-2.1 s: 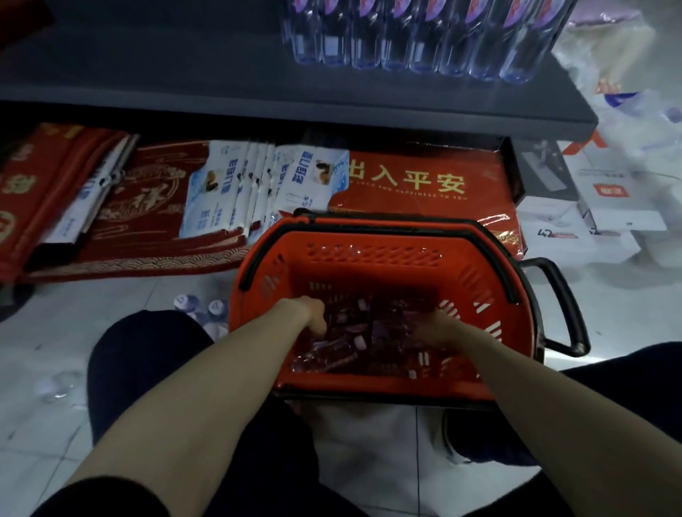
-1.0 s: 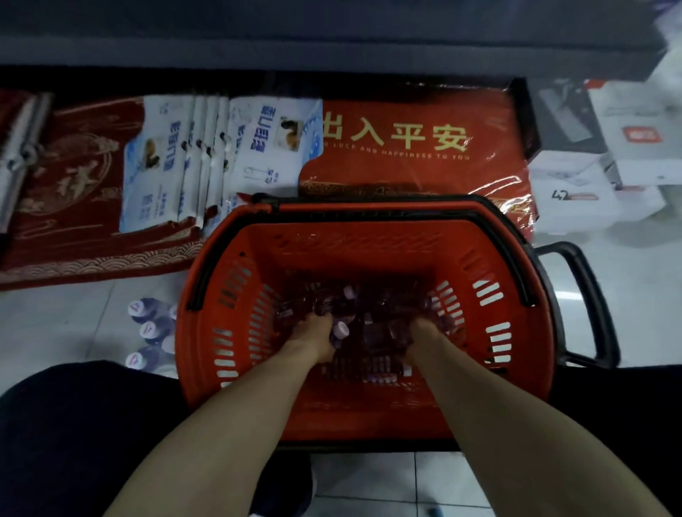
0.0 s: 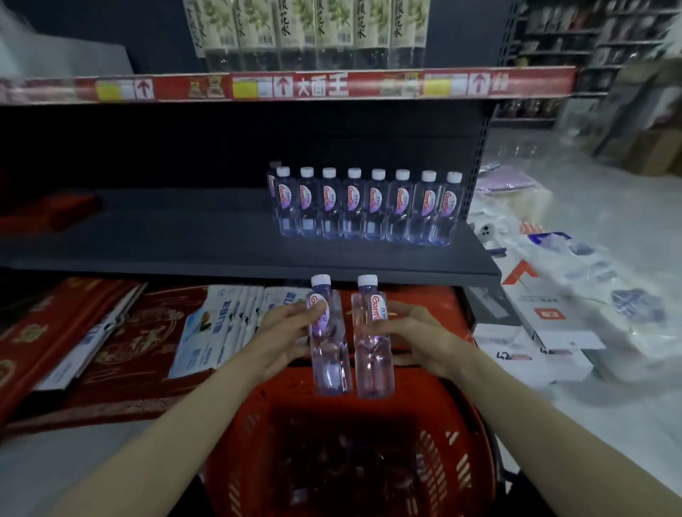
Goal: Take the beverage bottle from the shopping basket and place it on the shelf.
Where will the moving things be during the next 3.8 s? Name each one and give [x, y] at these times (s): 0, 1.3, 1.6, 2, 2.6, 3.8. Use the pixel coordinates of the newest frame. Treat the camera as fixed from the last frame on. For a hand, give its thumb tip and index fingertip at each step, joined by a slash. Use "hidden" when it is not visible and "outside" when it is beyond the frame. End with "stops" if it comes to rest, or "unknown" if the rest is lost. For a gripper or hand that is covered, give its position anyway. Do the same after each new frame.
clear purple Ganten water bottle: [328, 338] [274, 221] [276, 219] [281, 220] [282, 210] [283, 209]
clear purple Ganten water bottle: [373, 338] [296, 217] [302, 218] [302, 217] [303, 209] [306, 211]
left hand: [327, 311]/[331, 314] [282, 215]/[278, 200] [287, 214]/[282, 196] [289, 260]/[278, 236] [287, 240]/[271, 223] [311, 246]/[307, 231]
right hand: [364, 334]/[363, 314] [299, 230]/[307, 211] [296, 229]/[315, 208] [308, 254]/[313, 237] [302, 238]/[318, 238] [321, 251]/[317, 249]

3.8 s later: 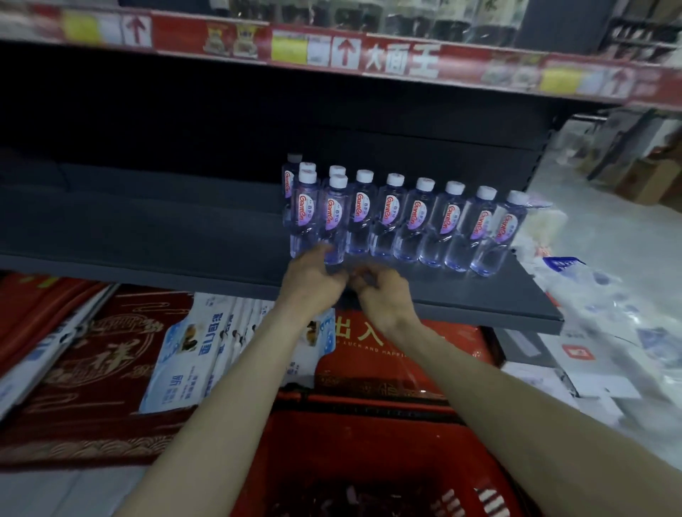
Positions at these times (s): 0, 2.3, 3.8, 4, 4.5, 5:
clear purple Ganten water bottle: hidden outside [368, 391] [363, 373] [367, 382] [374, 296]
clear purple Ganten water bottle: hidden outside [430, 405] [418, 377] [427, 381] [434, 298]
left hand: [345, 271]/[339, 249] outside [380, 392]/[356, 373] [373, 377]/[348, 359] [376, 386]/[356, 365] [377, 314]/[368, 290]
right hand: [355, 277]/[348, 272] outside [421, 404]/[407, 389] [398, 375]/[391, 367] [393, 374]/[407, 361] [395, 305]/[425, 294]

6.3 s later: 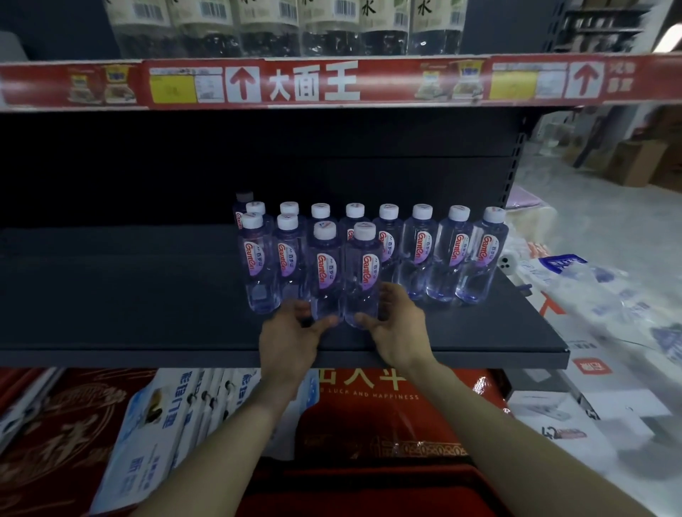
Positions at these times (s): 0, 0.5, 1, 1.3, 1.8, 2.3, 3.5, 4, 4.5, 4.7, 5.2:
clear purple Ganten water bottle: [325, 276] [322, 266] stops
clear purple Ganten water bottle: [362, 276] [358, 266] [357, 264] stops
clear purple Ganten water bottle: hidden hidden hidden hidden hidden hidden outside outside outside outside [329, 490]
clear purple Ganten water bottle: hidden hidden hidden hidden hidden hidden hidden hidden outside outside [397, 498]
left hand: [337, 316]/[312, 308] [332, 299]/[305, 299] [330, 299]/[305, 298] [330, 300]/[305, 299] [324, 346]/[325, 343] outside outside outside outside outside [348, 516]/[350, 490]
right hand: [357, 317]/[376, 287] [348, 304]/[372, 288] [355, 305]/[375, 291] [354, 305]/[375, 293] [387, 349]/[389, 327] outside unknown

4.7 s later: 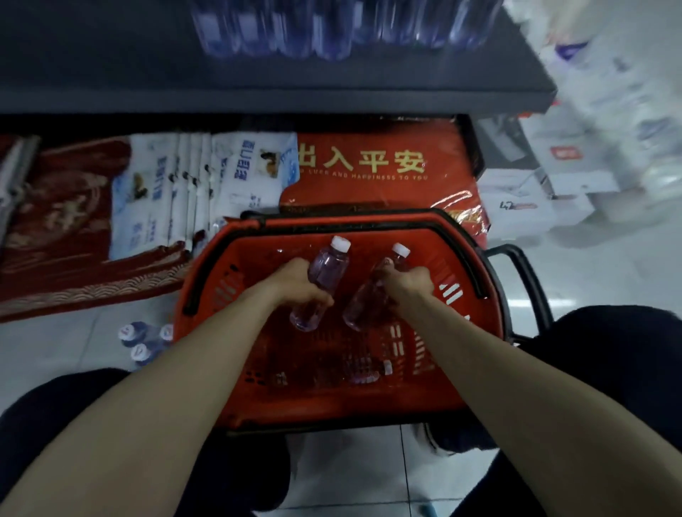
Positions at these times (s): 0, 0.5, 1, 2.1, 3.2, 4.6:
clear purple Ganten water bottle: [320, 285] [300, 183] [297, 179] outside outside outside
clear purple Ganten water bottle: [374, 289] [364, 193] [355, 168] outside outside outside
left hand: [333, 307]/[322, 295] [320, 202]/[322, 189] [324, 151]/[320, 160] outside [382, 44]/[353, 41] [378, 33]/[359, 40]
right hand: [383, 254]/[394, 274] [351, 190]/[362, 170] [335, 149]/[341, 152] outside [408, 51]/[436, 34] [408, 60]/[429, 33]

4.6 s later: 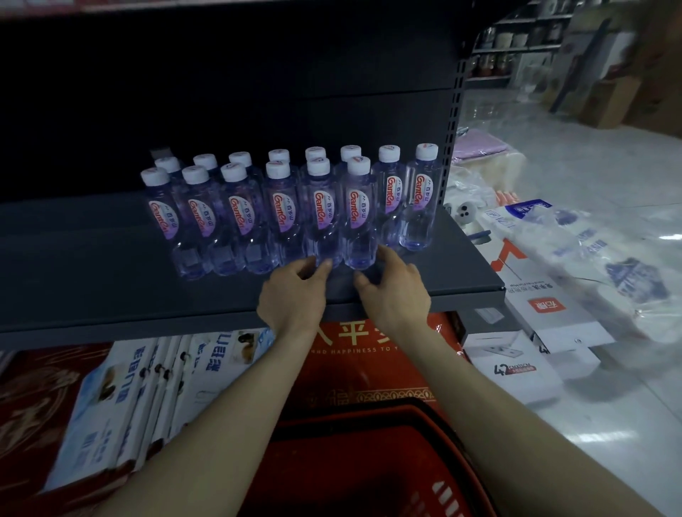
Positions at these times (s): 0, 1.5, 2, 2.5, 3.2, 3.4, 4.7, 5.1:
clear purple Ganten water bottle: hidden outside outside outside outside outside [399, 236] [399, 230]
clear purple Ganten water bottle: hidden outside outside outside outside outside [442, 232] [444, 230]
left hand: [328, 256]/[314, 257] outside unknown
right hand: [358, 273]/[376, 247] outside outside outside outside outside/[362, 510] [449, 186]/[449, 169] [442, 171]/[445, 162]

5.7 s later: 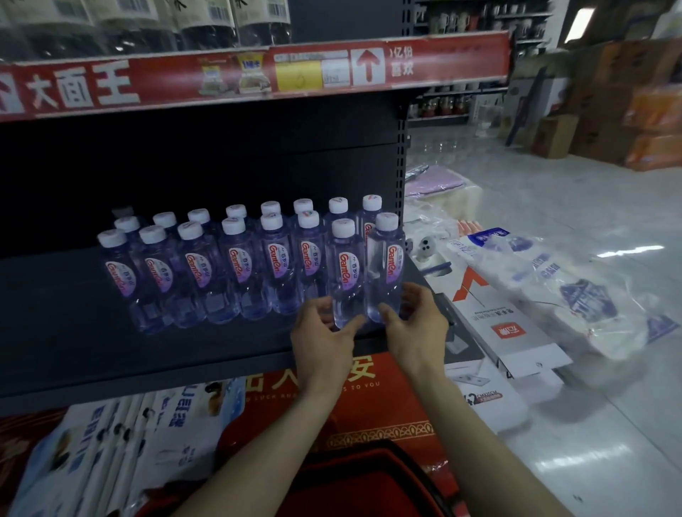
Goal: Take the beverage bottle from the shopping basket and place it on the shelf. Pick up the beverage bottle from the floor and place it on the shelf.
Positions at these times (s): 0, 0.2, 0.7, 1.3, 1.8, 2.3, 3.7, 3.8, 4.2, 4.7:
clear purple Ganten water bottle: [346, 274] [346, 268] [347, 258] stops
left hand: [366, 313]/[335, 299] [359, 304]/[331, 292] [355, 291]/[335, 292] [305, 333]/[306, 318] outside outside outside outside outside outside
right hand: [383, 303]/[402, 284] [379, 298]/[395, 280] [378, 290]/[395, 274] [349, 300]/[352, 302] outside outside outside outside outside outside/[62, 400]

